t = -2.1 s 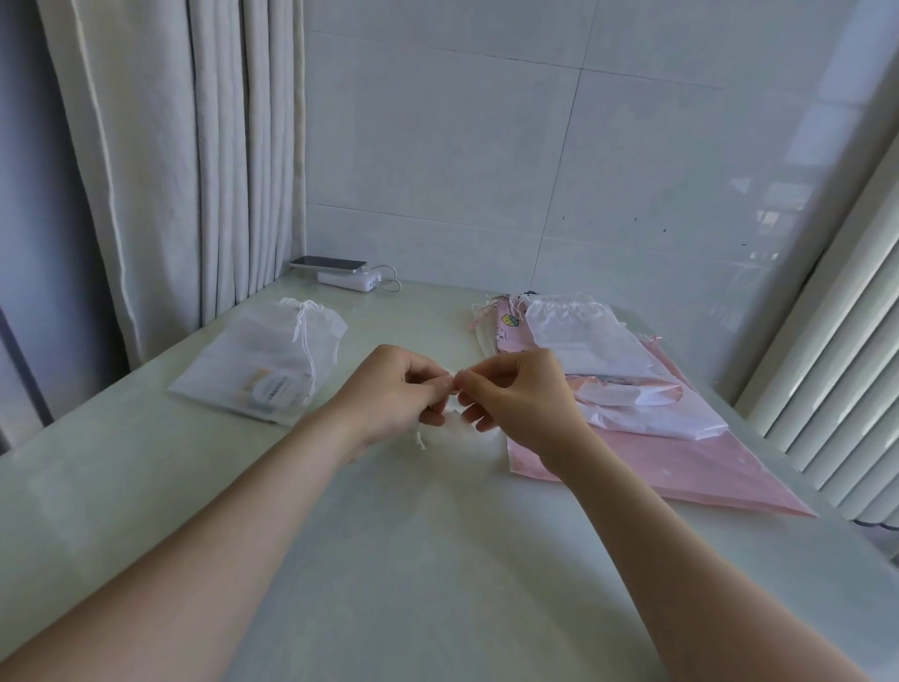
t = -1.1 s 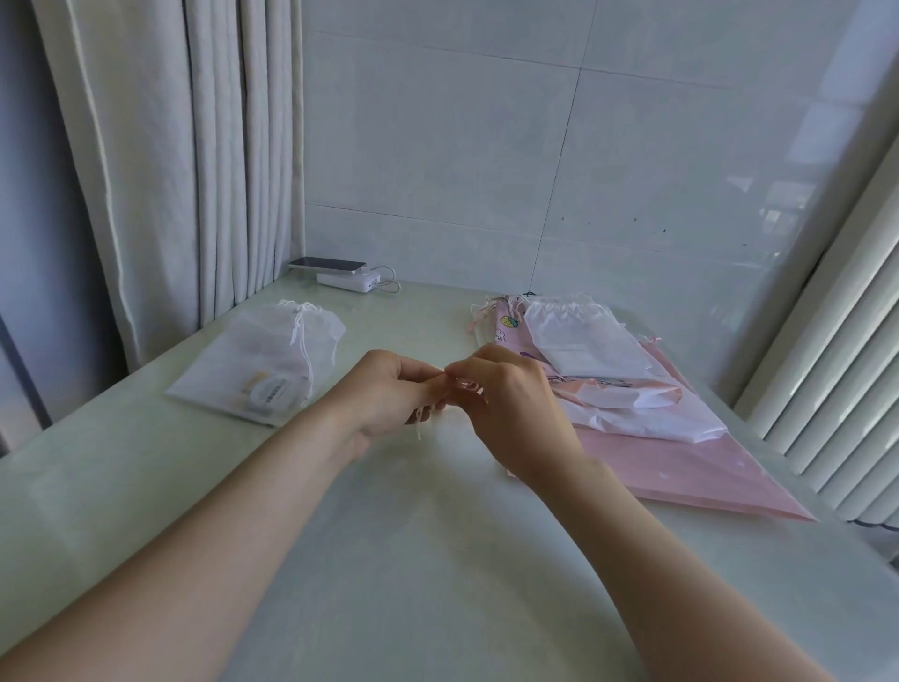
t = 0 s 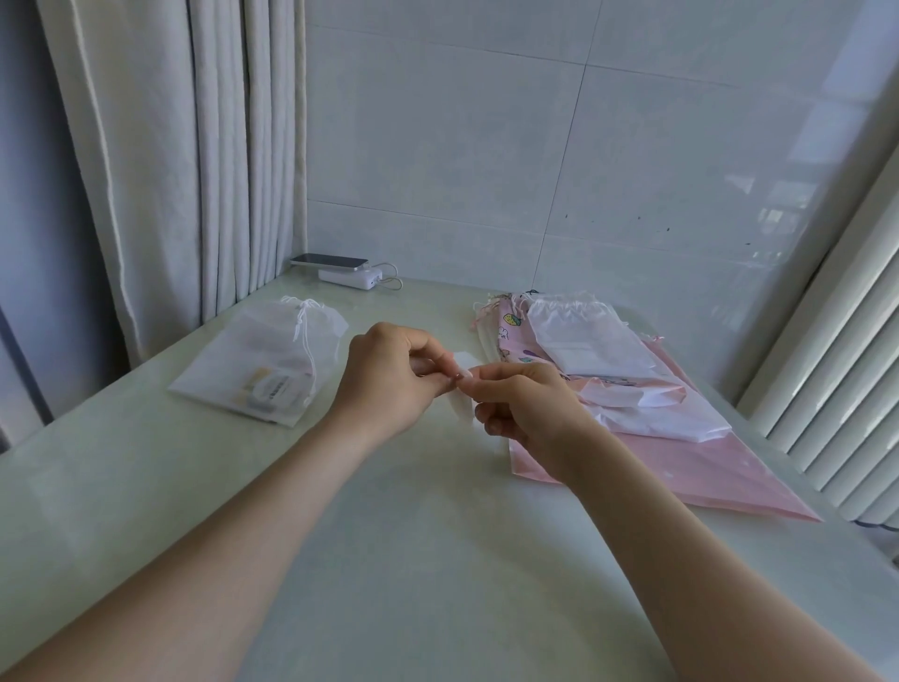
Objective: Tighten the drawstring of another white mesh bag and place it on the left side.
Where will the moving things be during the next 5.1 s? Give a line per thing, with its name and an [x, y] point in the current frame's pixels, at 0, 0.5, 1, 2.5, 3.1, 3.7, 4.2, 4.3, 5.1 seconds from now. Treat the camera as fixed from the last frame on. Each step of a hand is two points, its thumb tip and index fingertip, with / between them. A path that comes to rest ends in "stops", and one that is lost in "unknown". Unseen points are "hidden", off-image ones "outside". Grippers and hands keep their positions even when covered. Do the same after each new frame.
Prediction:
left hand: [461, 379]/[456, 374] [470, 371]/[469, 359] [451, 369]/[438, 396] [429, 375]/[444, 379] [401, 381]/[413, 372] [450, 362]/[441, 375] [423, 345]/[416, 364] [421, 344]/[414, 362] [416, 338]/[406, 345]
right hand: [463, 390]/[460, 395] [469, 377]/[462, 380] [457, 373]/[458, 384] [468, 366]/[466, 371] [481, 390]/[470, 395] [493, 373]/[489, 377] [494, 373]/[480, 381] [497, 373]/[482, 379] [507, 368]/[492, 373]

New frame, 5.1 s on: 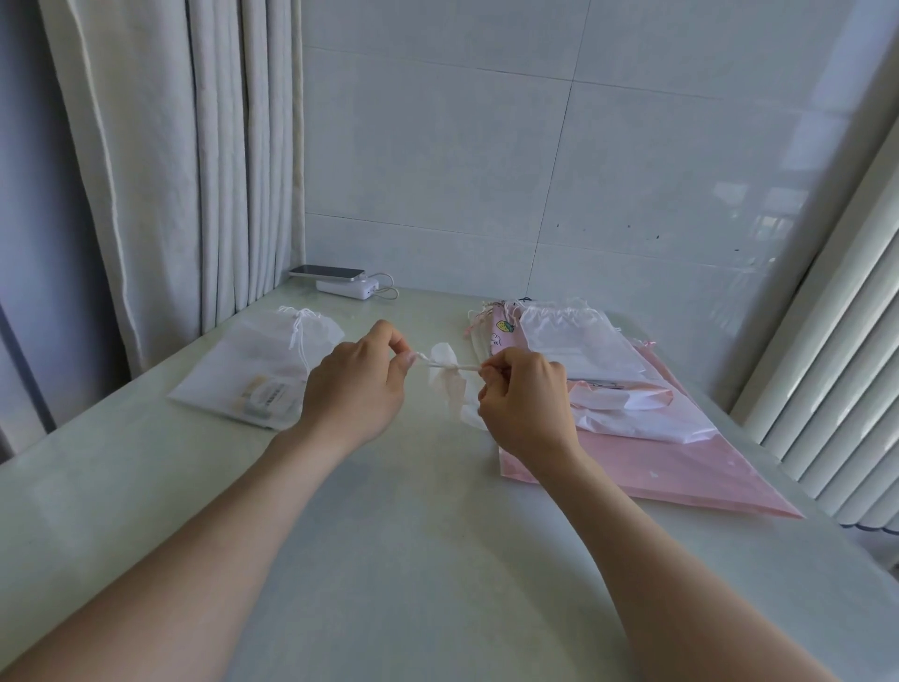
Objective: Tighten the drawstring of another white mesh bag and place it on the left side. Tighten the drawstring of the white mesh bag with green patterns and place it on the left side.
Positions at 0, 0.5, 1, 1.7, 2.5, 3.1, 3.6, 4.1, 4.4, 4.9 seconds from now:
white mesh drawstring bag with green patch: [455, 384] [460, 375] [375, 353] [322, 349] [249, 389] [273, 374] stops
plain white mesh drawstring bag: [579, 345] [579, 345] [579, 345] [579, 345] [579, 345] [579, 345] [579, 345] [571, 339] [512, 304] [441, 296]
left hand: [407, 344]/[398, 352] [410, 341]/[400, 356] [324, 303]/[311, 304] [282, 351]/[294, 322] [338, 355]/[332, 349] [465, 361]/[472, 360] [482, 388]/[493, 371] [482, 399]/[499, 381] [453, 357]/[449, 331] [401, 313]/[397, 295]
right hand: [496, 373]/[482, 378] [501, 314]/[491, 304] [414, 357]/[405, 312] [337, 385]/[330, 321] [389, 369]/[366, 351] [515, 358]/[514, 361] [527, 366]/[532, 371] [549, 372]/[549, 368] [542, 357]/[542, 293] [491, 359]/[488, 329]

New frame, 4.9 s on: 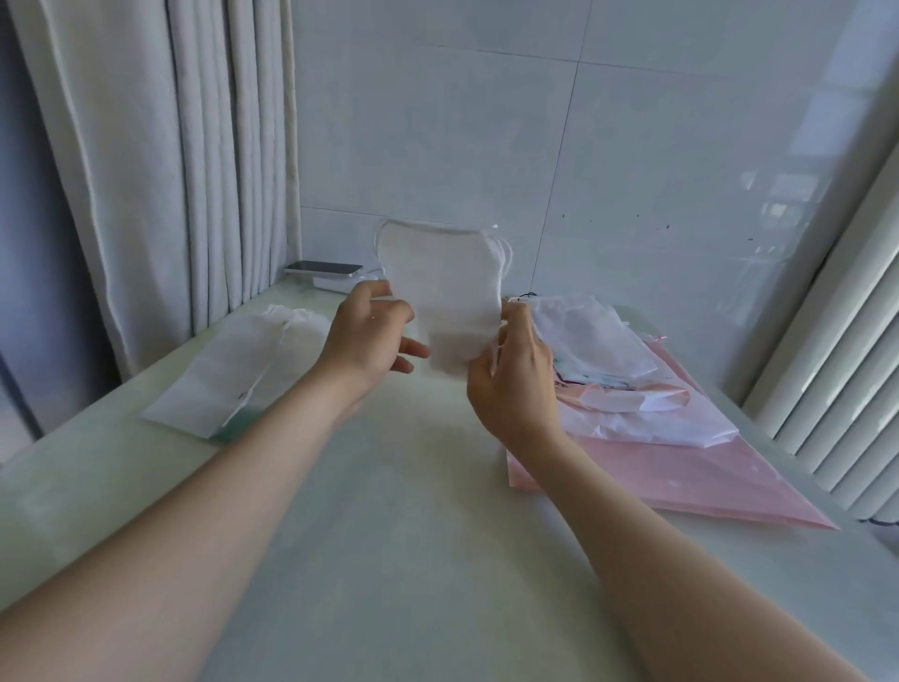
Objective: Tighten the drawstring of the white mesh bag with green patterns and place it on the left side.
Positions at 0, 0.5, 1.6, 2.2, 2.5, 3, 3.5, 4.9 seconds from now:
plain white mesh drawstring bag: [442, 293] [444, 382] [446, 375] [436, 371] [444, 377] [438, 388] [446, 396] [462, 413]
left hand: [400, 312]/[395, 293] [414, 337]/[414, 344] [357, 343]/[359, 360] [350, 360]/[350, 361] [339, 340]/[353, 350] [375, 324]/[370, 345] [389, 351]/[393, 356] [437, 404]/[453, 378]
right hand: [496, 360]/[494, 329] [486, 410]/[464, 378] [529, 373]/[530, 398] [527, 346]/[507, 343] [531, 393]/[506, 371] [483, 387]/[503, 401] [500, 387]/[543, 420] [519, 373]/[507, 373]

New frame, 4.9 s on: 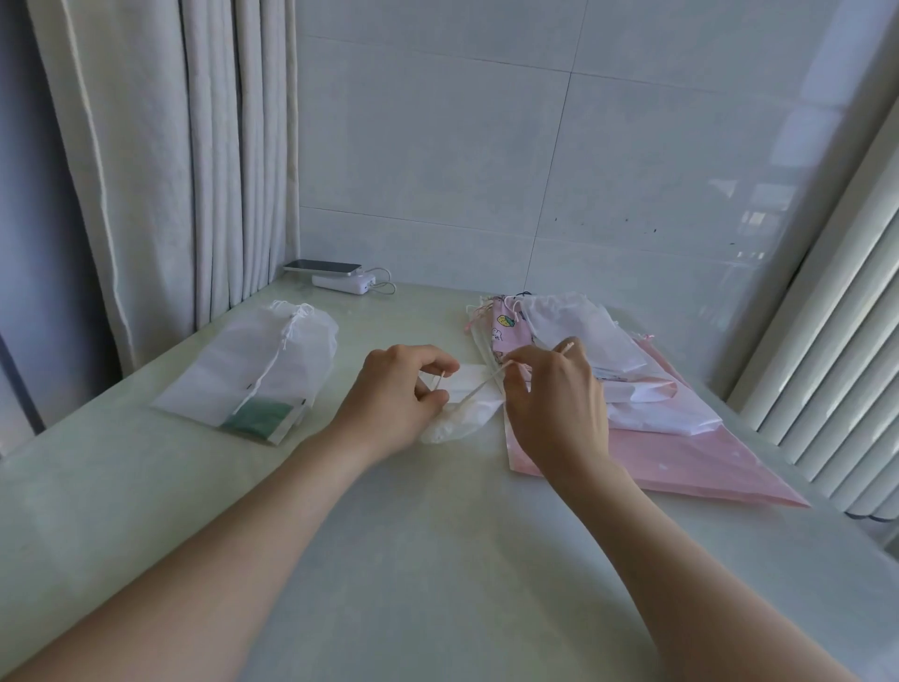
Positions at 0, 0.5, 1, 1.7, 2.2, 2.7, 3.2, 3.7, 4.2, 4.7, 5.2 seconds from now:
plain white mesh drawstring bag: [462, 404] [453, 417] [447, 420] [450, 443] [444, 438] [433, 436] [434, 432] [447, 413] [468, 405] [456, 409] [451, 417]
left hand: [441, 393]/[456, 368] [437, 405]/[452, 353] [429, 365]/[443, 353] [492, 392]/[495, 407] [466, 373]/[467, 383] [460, 362]/[457, 370] [448, 384]/[458, 388] [431, 394]/[439, 385] [458, 370]/[456, 380] [440, 362]/[455, 404] [446, 365]/[444, 397]
right hand: [519, 363]/[507, 364] [478, 379]/[454, 394] [486, 391]/[466, 416] [504, 354]/[489, 334] [483, 353]/[503, 294] [437, 387]/[454, 361] [468, 388]/[456, 387] [463, 384]/[455, 395] [479, 362]/[467, 372] [465, 369]/[456, 387] [473, 373]/[456, 374]

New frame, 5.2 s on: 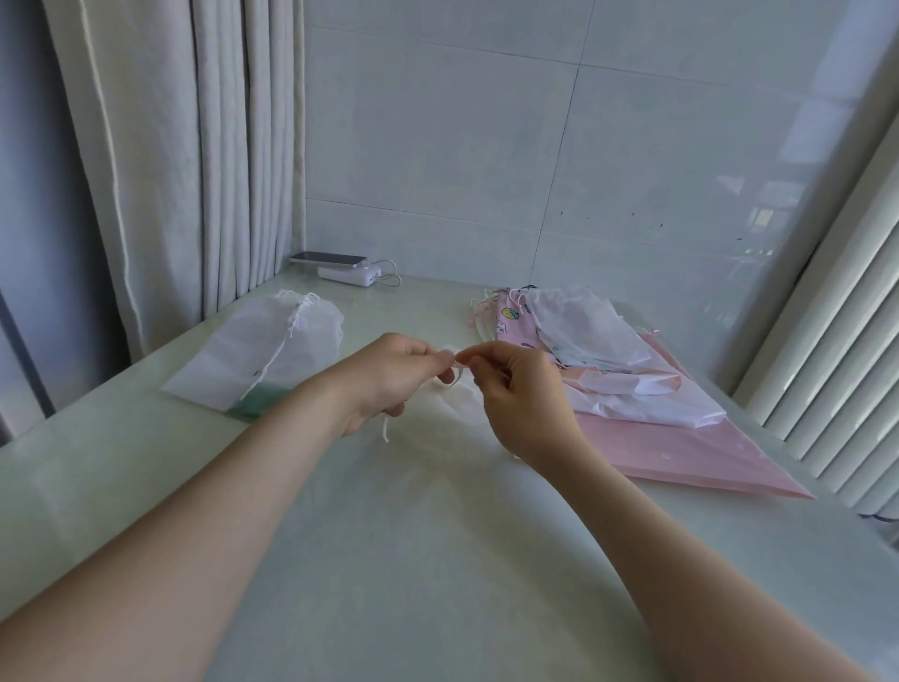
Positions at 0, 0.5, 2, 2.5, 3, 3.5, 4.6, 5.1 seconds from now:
plain white mesh drawstring bag: [455, 405] [462, 385] [452, 379] [457, 365] [452, 367] [466, 387] [462, 407] [472, 405]
left hand: [451, 353]/[449, 385] [417, 379]/[425, 396] [431, 371]/[427, 377] [435, 353]/[426, 360] [426, 339]/[426, 348] [440, 359]/[432, 370] [446, 347]/[449, 372] [463, 355]/[458, 373]
right hand: [478, 362]/[460, 362] [507, 371]/[498, 376] [472, 372]/[467, 389] [469, 370]/[464, 386] [467, 352]/[473, 371] [460, 370]/[468, 380] [464, 361]/[451, 374] [479, 367]/[475, 382]

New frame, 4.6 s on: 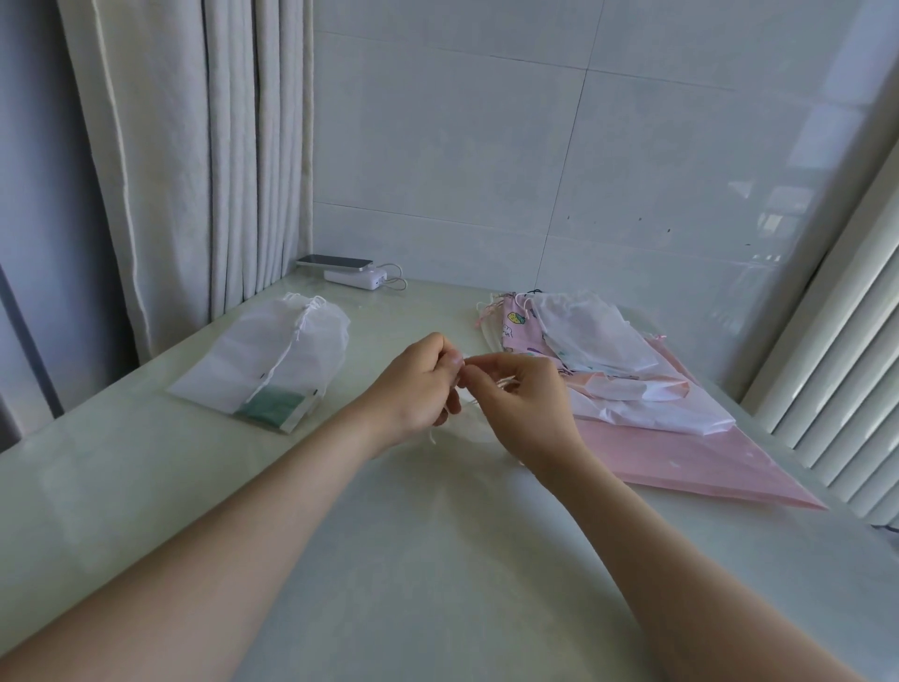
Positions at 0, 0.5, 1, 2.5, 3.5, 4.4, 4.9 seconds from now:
plain white mesh drawstring bag: [468, 412] [478, 410] [480, 400] [471, 417] [464, 403] [481, 399] [482, 401]
left hand: [452, 352]/[455, 377] [469, 360]/[464, 378] [470, 380]/[473, 396] [471, 376]/[474, 395] [471, 383]/[457, 342] [466, 360]/[452, 365] [485, 375]/[478, 362]
right hand: [470, 366]/[457, 379] [486, 372]/[481, 387] [497, 374]/[493, 383] [464, 391]/[471, 372] [486, 387]/[473, 386] [476, 377]/[472, 388] [484, 372]/[480, 389]

